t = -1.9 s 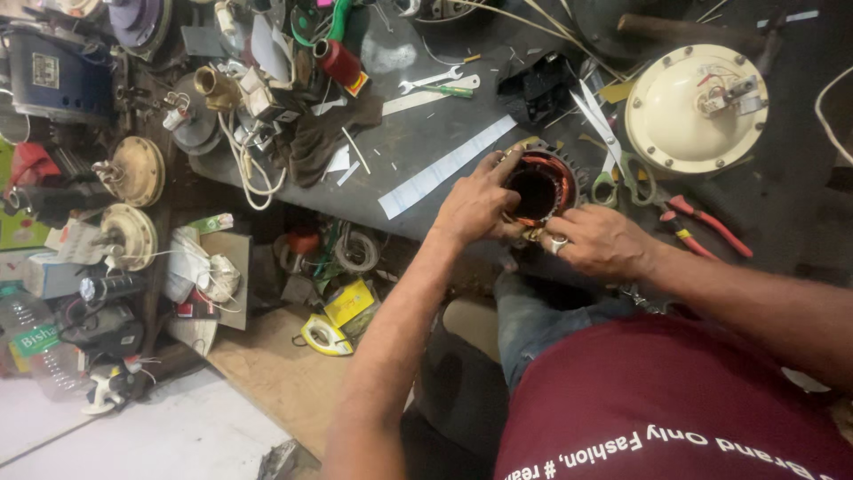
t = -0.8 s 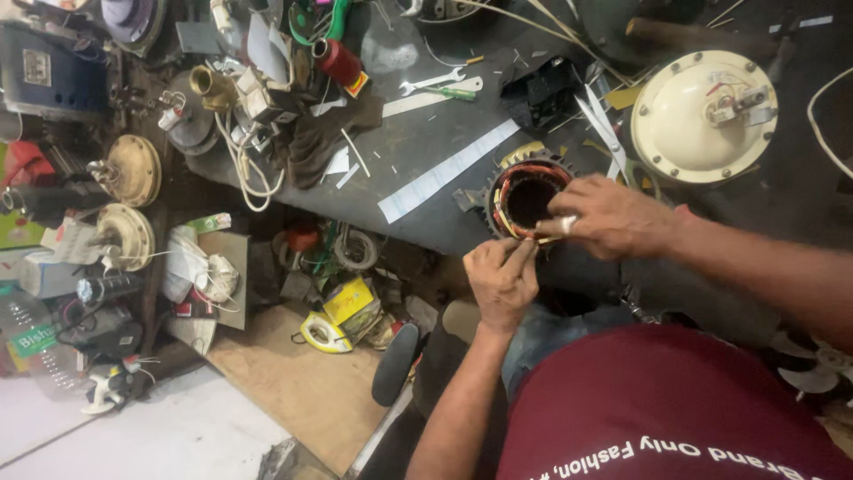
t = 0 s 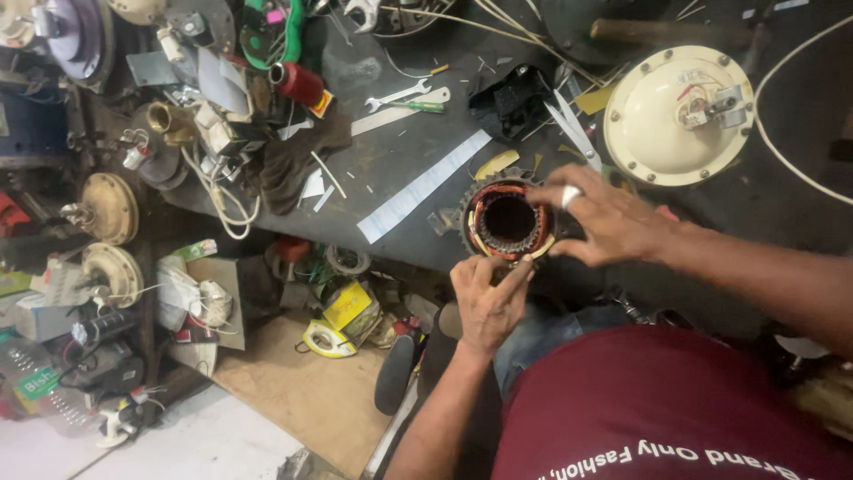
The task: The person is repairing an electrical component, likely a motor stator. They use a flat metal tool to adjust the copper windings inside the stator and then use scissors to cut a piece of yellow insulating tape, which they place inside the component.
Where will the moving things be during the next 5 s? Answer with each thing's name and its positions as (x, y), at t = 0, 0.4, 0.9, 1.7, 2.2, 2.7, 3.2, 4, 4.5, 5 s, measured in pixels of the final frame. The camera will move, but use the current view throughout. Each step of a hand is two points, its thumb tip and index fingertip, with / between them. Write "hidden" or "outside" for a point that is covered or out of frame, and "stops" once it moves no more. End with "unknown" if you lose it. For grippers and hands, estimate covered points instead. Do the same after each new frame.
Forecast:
motor stator with copper windings: (508, 219) (506, 217) (503, 218) (505, 221) (507, 225) (499, 217) (515, 218) (526, 218) (525, 222) (516, 224)
left hand: (529, 274)/(530, 258) (534, 272)/(511, 248) (529, 261)/(457, 228) (527, 270)/(464, 226) (529, 287)/(470, 240) (529, 268)/(525, 254) (545, 266)/(533, 258) (545, 263)/(545, 256) (550, 270)/(548, 266) (549, 272)/(545, 264)
right hand: (559, 253)/(529, 192) (548, 251)/(526, 159) (544, 249)/(522, 169) (554, 258)/(539, 179) (542, 257)/(523, 174) (555, 222)/(514, 226) (569, 237)/(547, 227) (569, 234)/(538, 221) (570, 239)/(539, 216) (560, 232)/(543, 206)

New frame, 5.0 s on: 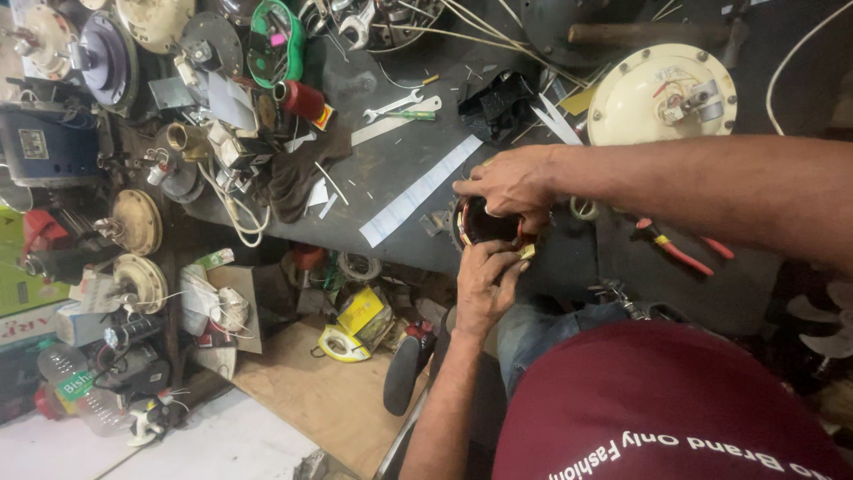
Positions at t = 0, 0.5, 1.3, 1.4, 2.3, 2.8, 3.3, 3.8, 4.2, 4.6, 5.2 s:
left hand: (523, 265)/(517, 257) (519, 257)/(512, 259) (504, 254)/(419, 232) (508, 255)/(418, 233) (512, 261)/(471, 224) (500, 253)/(462, 231) (493, 258)/(422, 228) (478, 255)/(488, 240) (496, 258)/(495, 245) (495, 256)/(504, 246) (502, 252)/(496, 245)
right hand: (534, 227)/(518, 204) (530, 227)/(512, 204) (515, 251)/(529, 160) (516, 248)/(528, 171) (528, 256)/(548, 188) (520, 253)/(533, 183) (512, 259)/(531, 170) (526, 257)/(515, 238) (536, 254)/(517, 243) (533, 261)/(523, 246) (529, 263)/(522, 247)

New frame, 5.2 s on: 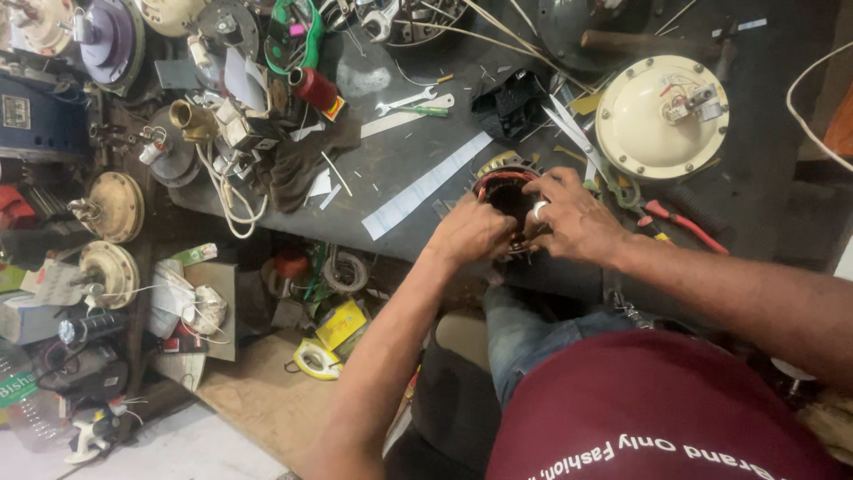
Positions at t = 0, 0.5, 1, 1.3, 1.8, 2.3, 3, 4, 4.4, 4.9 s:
small yellow insulating tape piece: hidden hidden hidden hidden hidden hidden (520, 256) (541, 264) (553, 270) (565, 241)
left hand: (510, 239)/(503, 232) (503, 271)/(484, 256) (498, 268)/(481, 259) (500, 266)/(471, 256) (497, 262)/(467, 251) (500, 267)/(489, 245) (504, 268)/(500, 253) (505, 258)/(513, 247) (521, 258)/(537, 234) (503, 258)/(530, 246)
right hand: (537, 247)/(531, 231) (532, 246)/(522, 236) (546, 244)/(524, 230) (497, 229)/(481, 207) (477, 203)/(487, 208) (536, 252)/(520, 236) (544, 249)/(533, 245) (559, 265)/(550, 252) (572, 270)/(566, 259) (584, 245)/(577, 231)

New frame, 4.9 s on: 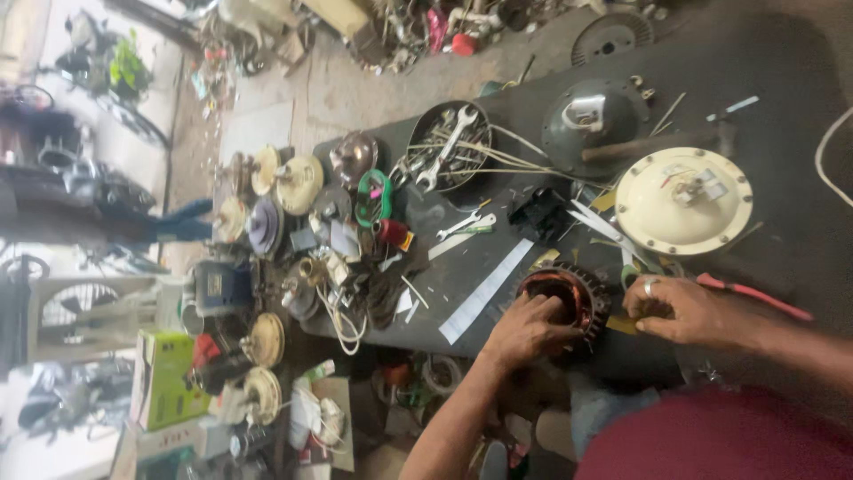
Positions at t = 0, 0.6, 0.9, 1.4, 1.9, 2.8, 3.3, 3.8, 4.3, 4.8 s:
motor stator with copper windings: (562, 304) (578, 296) (570, 289) (586, 292) (592, 294) (585, 298) (587, 302) (590, 308) (597, 300) (578, 295)
small yellow insulating tape piece: (621, 325) (703, 319) (699, 333) (717, 365) (726, 383) (731, 385) (730, 385) (743, 397) (750, 394) (698, 331)
left hand: (560, 347)/(583, 333) (584, 341)/(592, 331) (574, 334)/(583, 327) (580, 331)/(605, 326) (583, 332)/(604, 326) (590, 333)/(608, 334) (580, 333)/(599, 340) (597, 342)/(603, 346) (603, 346)/(628, 334) (595, 336)/(592, 324)
right hand: (641, 328)/(632, 315) (730, 331)/(723, 314) (718, 344)/(722, 331) (728, 380)/(738, 369) (739, 397)/(748, 390) (743, 401)/(751, 393) (745, 406)/(754, 395) (752, 415)/(766, 408) (761, 411)/(778, 406) (717, 344)/(725, 332)

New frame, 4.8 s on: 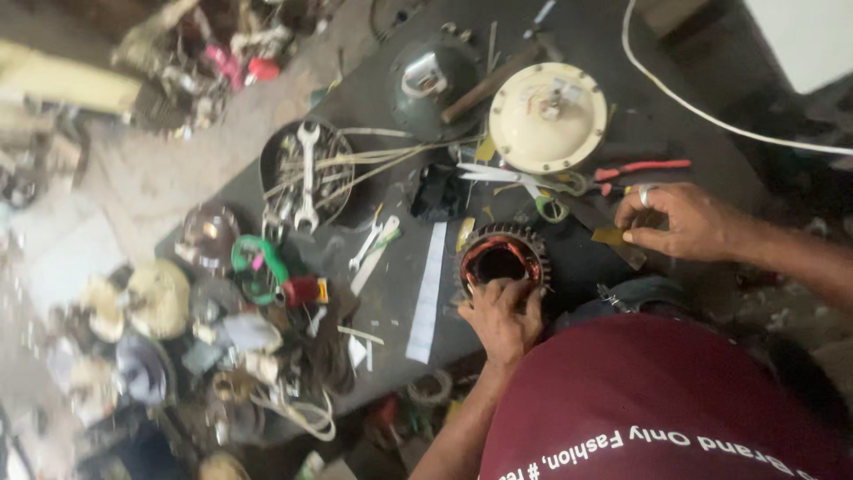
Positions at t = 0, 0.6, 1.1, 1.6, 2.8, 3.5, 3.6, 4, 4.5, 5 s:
small yellow insulating tape piece: (606, 236) (609, 226) (591, 231) (593, 231) (553, 267) (545, 259) (543, 256) (544, 260) (541, 305) hidden
left hand: (537, 291)/(528, 283) (542, 279)/(531, 273) (546, 289)/(547, 270) (546, 297)/(547, 268) (554, 306)/(523, 305) (548, 302)/(529, 300) (546, 305)/(527, 303) (548, 303)/(535, 301) (546, 303)/(530, 300) (550, 310)/(521, 315)
right hand: (625, 238)/(624, 224) (628, 217)/(621, 210) (604, 222)/(591, 215) (607, 220)/(596, 217) (559, 258)/(545, 259) (553, 245)/(540, 250) (552, 242)/(539, 248) (548, 247)/(536, 249) (551, 289)/(539, 285) (553, 283)/(544, 281)

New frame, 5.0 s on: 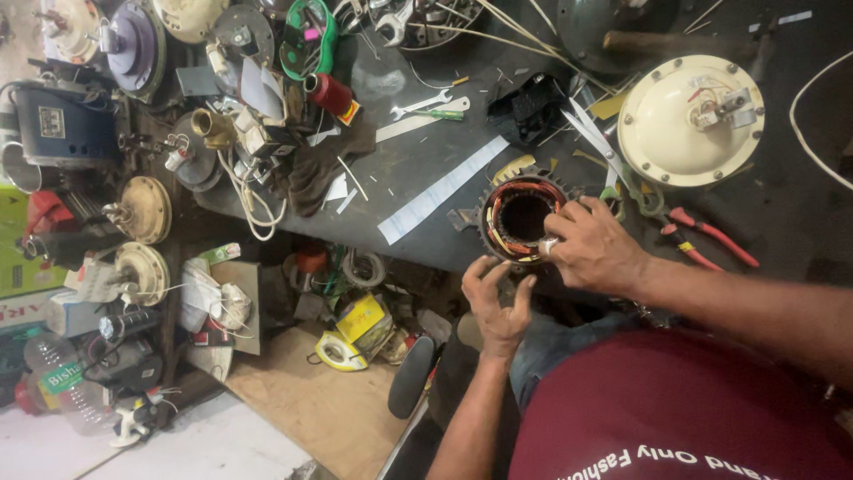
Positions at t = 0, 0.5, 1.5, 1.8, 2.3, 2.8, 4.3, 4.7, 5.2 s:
left hand: (532, 279)/(507, 264) (522, 269)/(515, 257) (539, 259)/(445, 229) (538, 253)/(449, 231) (534, 271)/(473, 230) (535, 262)/(498, 226) (533, 290)/(486, 240) (531, 259)/(473, 204) (519, 250)/(522, 229)
right hand: (559, 260)/(553, 253) (560, 267)/(540, 255) (549, 255)/(563, 162) (543, 251)/(553, 166) (545, 246)/(557, 169) (552, 257)/(549, 237) (545, 253)/(541, 178) (536, 262)/(534, 179) (552, 240)/(537, 222)

